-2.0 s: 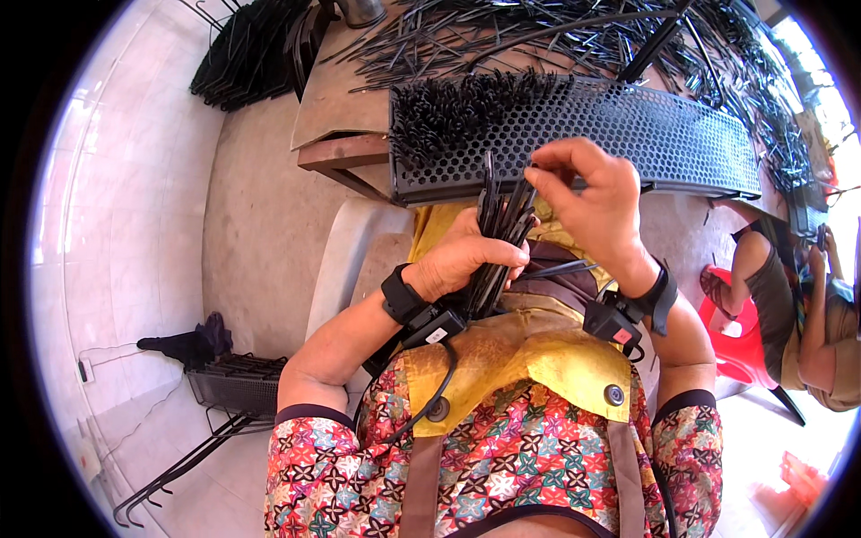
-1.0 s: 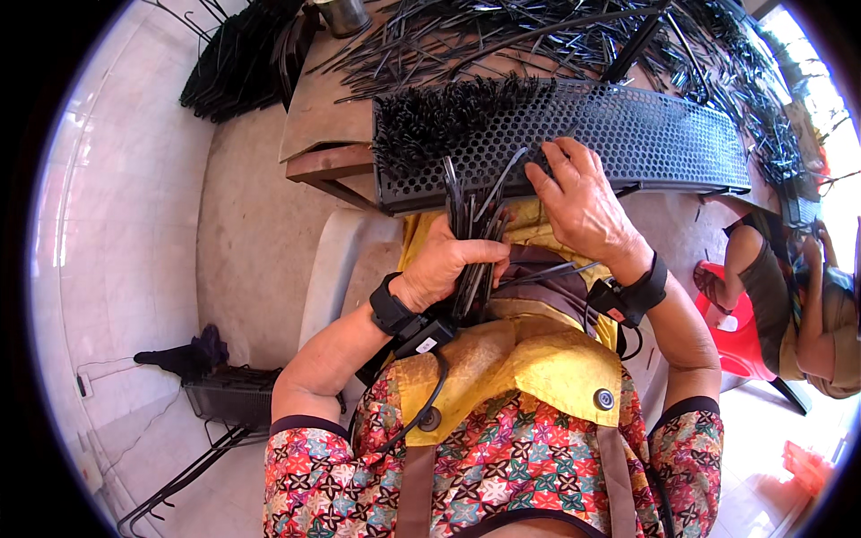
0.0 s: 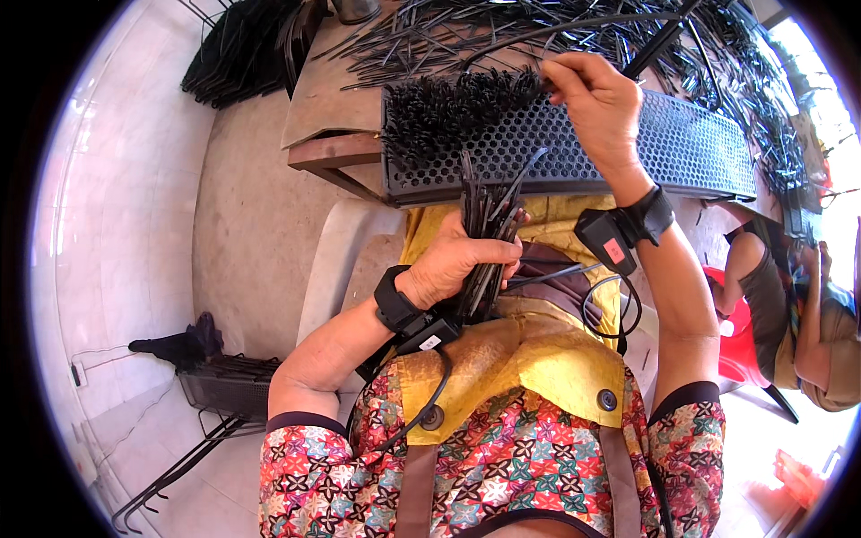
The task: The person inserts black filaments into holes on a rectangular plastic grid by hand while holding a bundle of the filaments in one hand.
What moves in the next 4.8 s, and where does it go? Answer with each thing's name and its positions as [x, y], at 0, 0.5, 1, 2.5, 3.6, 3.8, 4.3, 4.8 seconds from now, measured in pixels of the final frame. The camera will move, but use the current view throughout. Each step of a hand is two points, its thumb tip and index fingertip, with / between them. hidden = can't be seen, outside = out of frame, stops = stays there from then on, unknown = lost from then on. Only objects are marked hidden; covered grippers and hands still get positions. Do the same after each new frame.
black filament: [515, 186] [522, 186] [567, 85] hidden hidden hidden hidden hidden
black filament: hidden hidden hidden hidden [500, 205] [524, 174] [542, 145] [546, 156]
left hand: [517, 252]/[523, 220] [520, 258]/[526, 224] [522, 258]/[527, 224] [526, 262]/[533, 230] [530, 281]/[546, 247] [525, 273]/[539, 238] [518, 267]/[530, 237] [513, 264]/[520, 239]
right hand: [547, 65]/[547, 64] [539, 135]/[555, 128] [581, 62]/[594, 55] [585, 116]/[582, 108] [502, 174]/[495, 160] [546, 124]/[544, 121] [547, 161]/[561, 111] [543, 204]/[533, 166]

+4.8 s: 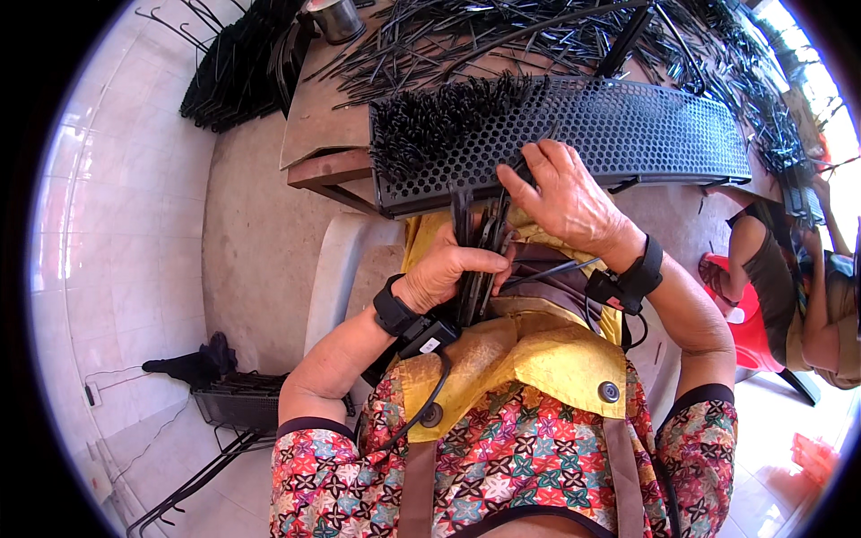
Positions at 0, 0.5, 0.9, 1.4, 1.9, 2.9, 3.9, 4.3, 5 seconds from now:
bundle of black filaments: [478, 256] [476, 258] [477, 257] [474, 258] [475, 257] [479, 268] [477, 158] [501, 174] [502, 191]
black filament: [529, 157] [562, 129] [571, 94] [554, 80] [546, 75] hidden hidden hidden hidden
left hand: [504, 265]/[511, 241] [501, 269]/[508, 245] [501, 269]/[508, 246] [500, 266]/[506, 244] [498, 264]/[504, 242] [501, 281]/[514, 256] [524, 161]/[506, 110] [549, 175]/[505, 117] [537, 206]/[527, 188]
right hand: [530, 204]/[517, 168] [575, 120]/[584, 91] [603, 80]/[609, 68] [573, 61]/[577, 45] [547, 61]/[551, 46] [553, 86]/[549, 76] [527, 174]/[480, 180] [525, 185]/[494, 177] [517, 195]/[494, 190]

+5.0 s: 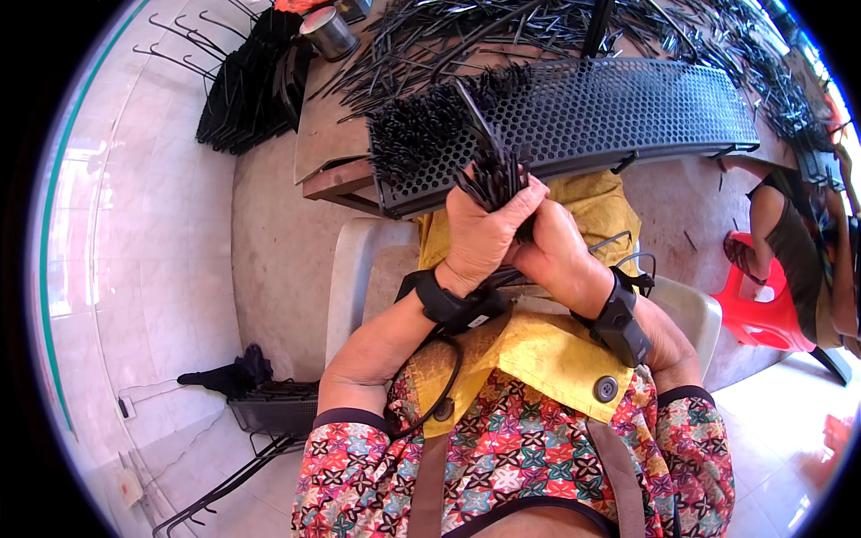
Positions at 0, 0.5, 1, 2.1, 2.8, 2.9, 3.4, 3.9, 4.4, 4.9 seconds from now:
bundle of black filaments: [499, 182] [454, 234] [455, 231] [458, 237] [465, 233] [464, 232] [451, 220] [455, 213] [444, 227] [440, 235]
black filament: hidden hidden hidden [475, 170] [501, 184] [506, 173] [517, 128] [472, 129] [485, 125] [528, 167]
left hand: [533, 192]/[521, 176] [487, 240]/[485, 225] [481, 225]/[479, 218] [486, 246]/[486, 228] [492, 243]/[493, 232] [492, 238]/[491, 229] [480, 220]/[478, 214] [478, 202]/[481, 195] [469, 228]/[472, 217] [463, 236]/[467, 228]
right hand: [517, 185]/[493, 182] [488, 212]/[484, 197] [532, 161]/[533, 143] [478, 135]/[484, 105] [513, 134]/[515, 128] [518, 126]/[521, 121] [561, 83]/[563, 82] [517, 198]/[519, 182] [517, 122]/[516, 118] [511, 126]/[520, 120]

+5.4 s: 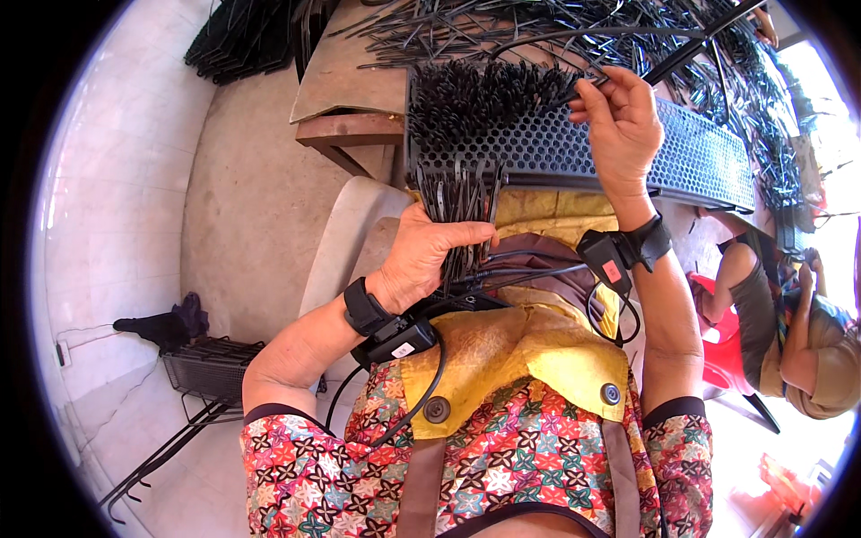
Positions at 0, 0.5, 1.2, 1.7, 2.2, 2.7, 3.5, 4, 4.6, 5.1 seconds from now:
black filament: hidden hidden hidden [528, 202] [540, 99] hidden hidden hidden hidden hidden
black filament: hidden hidden hidden hidden [499, 196] [516, 180] hidden hidden hidden hidden
left hand: [490, 228]/[486, 215] [491, 227]/[489, 216] [490, 225]/[488, 208] [490, 230]/[490, 213] [494, 233]/[491, 218] [494, 224]/[490, 209] [489, 223]/[486, 213] [486, 211]/[484, 202] stops
right hand: [581, 84]/[598, 68] [555, 83]/[570, 64] [534, 117]/[538, 94] [544, 162]/[546, 132] [540, 105]/[544, 79] [539, 153]/[542, 133] [538, 117]/[541, 97] [527, 166]/[527, 144] [518, 135]/[514, 106] [564, 119]/[574, 102]

